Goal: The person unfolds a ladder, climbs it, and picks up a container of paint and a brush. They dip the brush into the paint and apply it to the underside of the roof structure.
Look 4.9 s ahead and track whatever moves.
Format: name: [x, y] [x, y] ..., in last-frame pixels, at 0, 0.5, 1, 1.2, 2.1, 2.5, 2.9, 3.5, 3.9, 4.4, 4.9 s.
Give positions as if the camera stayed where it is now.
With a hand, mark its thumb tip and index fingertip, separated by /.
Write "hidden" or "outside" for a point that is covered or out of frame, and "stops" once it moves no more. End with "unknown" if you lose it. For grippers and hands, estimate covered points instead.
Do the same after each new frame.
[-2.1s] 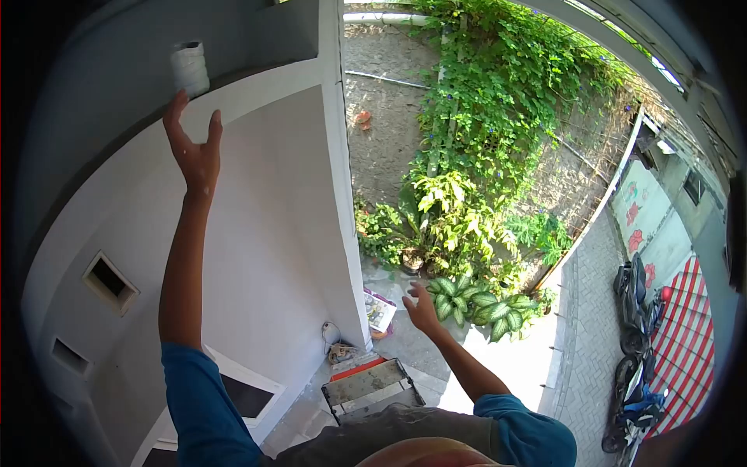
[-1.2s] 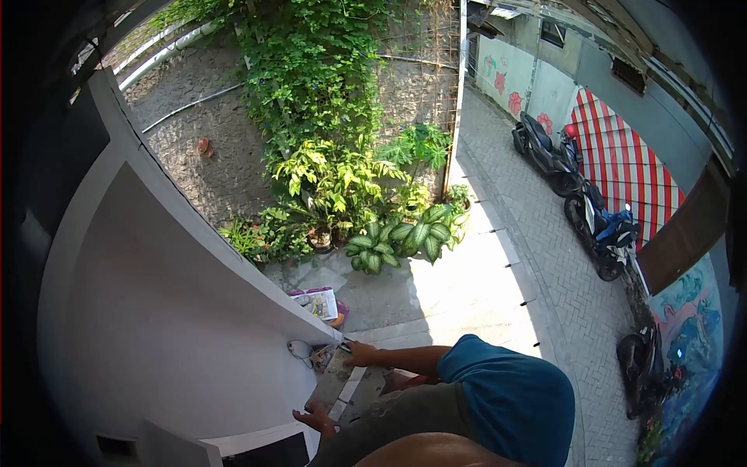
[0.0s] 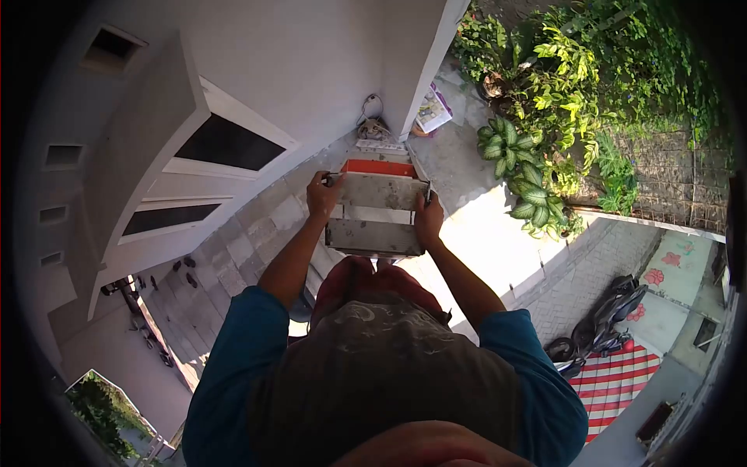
left hand: [346, 176]/[329, 175] [345, 181]/[334, 166] [340, 176]/[334, 167] [342, 178]/[334, 166] [341, 177]/[336, 171] [341, 172]/[338, 169] [340, 172]/[337, 168] [342, 172]/[335, 167] [320, 200]/[329, 187] [332, 220]/[333, 205] [349, 250]/[327, 213]
right hand: [419, 194]/[425, 194] [420, 192]/[426, 196] [422, 193]/[430, 195] [425, 192]/[431, 193] [428, 190]/[434, 193] [425, 192]/[422, 190] [424, 201]/[423, 190] [424, 215]/[430, 195] [429, 209]/[437, 188] [448, 199]/[447, 185] [447, 207]/[439, 201]

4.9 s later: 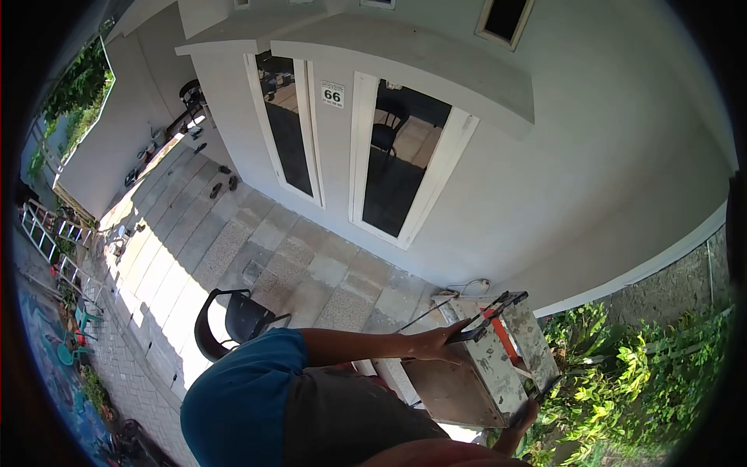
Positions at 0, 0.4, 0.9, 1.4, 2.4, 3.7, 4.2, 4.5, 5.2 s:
left hand: [461, 366]/[472, 318] [459, 367]/[472, 317] [460, 369]/[468, 320] [464, 367]/[469, 325] [433, 337]/[442, 334] [439, 337]/[447, 335] [438, 341]/[445, 336] [437, 346]/[444, 336] [436, 347]/[440, 338]
right hand: [535, 406]/[529, 397] [524, 413]/[535, 400] [557, 385]/[567, 371] [553, 392]/[567, 380] [477, 411]/[489, 396] [488, 412]/[496, 399] [497, 417]/[506, 403] [494, 422]/[502, 406] [487, 426]/[504, 413]

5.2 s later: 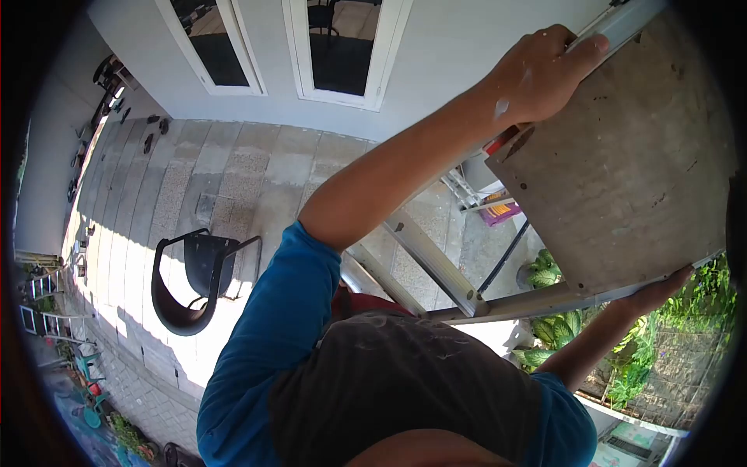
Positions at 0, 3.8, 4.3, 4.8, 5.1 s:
aluminium stepladder with wooden panel: [525, 228] hidden [357, 268] [367, 256] [384, 258]

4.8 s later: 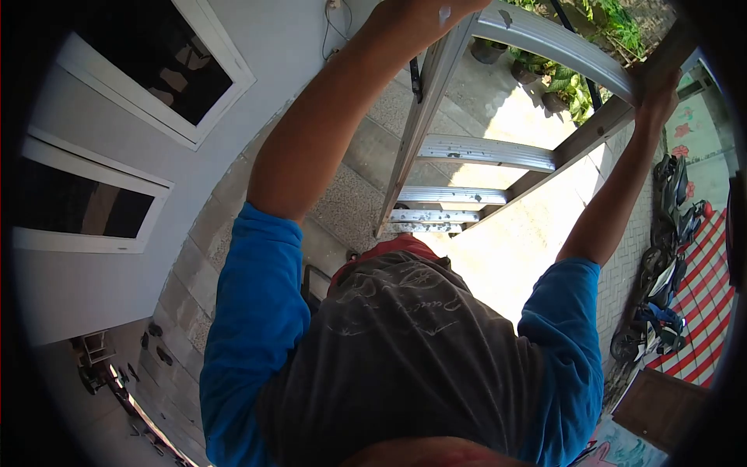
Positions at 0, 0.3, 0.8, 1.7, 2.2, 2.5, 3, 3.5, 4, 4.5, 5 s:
aluminium stepladder with wooden panel: [496, 128] [502, 116] [513, 110] [519, 94] [492, 90] [516, 104] [541, 83] [548, 68] [570, 27] [598, 26] [605, 19]
left hand: outside outside outside [455, 80]/[445, 69] [462, 35]/[452, 33] [477, 40]/[464, 37] [472, 28]/[463, 29] [467, 31]/[458, 32] outside outside outside
right hand: [675, 72]/[654, 63] [671, 79]/[650, 72] [649, 62]/[630, 66] [651, 64]/[636, 64] [649, 44]/[638, 64] [667, 56]/[654, 74] [678, 63]/[660, 70] [686, 77]/[664, 71] unknown

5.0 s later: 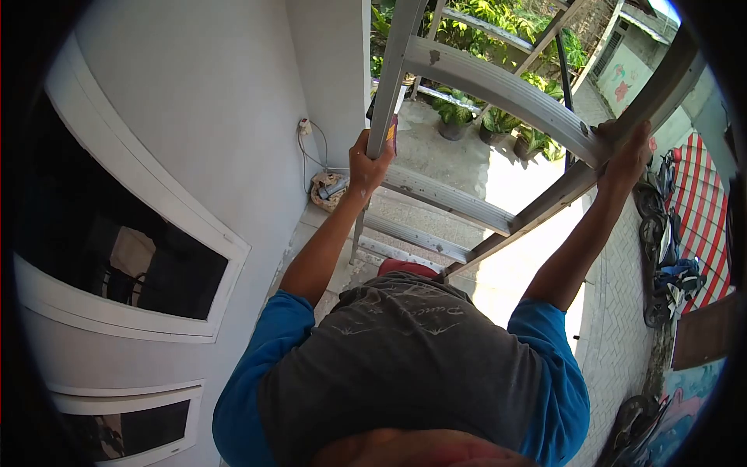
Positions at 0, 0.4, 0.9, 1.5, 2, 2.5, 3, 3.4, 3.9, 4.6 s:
aluminium stepladder with wooden panel: [473, 152] [469, 152] [471, 140] [504, 52] [506, 53] [498, 81] [466, 157] [458, 170] [447, 183] [439, 202]
left hand: [393, 143]/[384, 144] [388, 148]/[382, 150] [391, 153]/[381, 149] [394, 150]/[384, 147] [390, 156]/[381, 152] [391, 160]/[381, 154] [391, 158]/[382, 153] [387, 157]/[379, 156] [387, 161]/[378, 158] [380, 165]/[374, 162]
right hand: [649, 127]/[620, 121] [633, 107]/[611, 109] [629, 103]/[605, 106] [609, 94]/[593, 100] [611, 100]/[595, 123] [614, 105]/[595, 122] [614, 102]/[594, 111] [609, 96]/[592, 110] [589, 143]/[592, 134] [568, 165]/[557, 169]

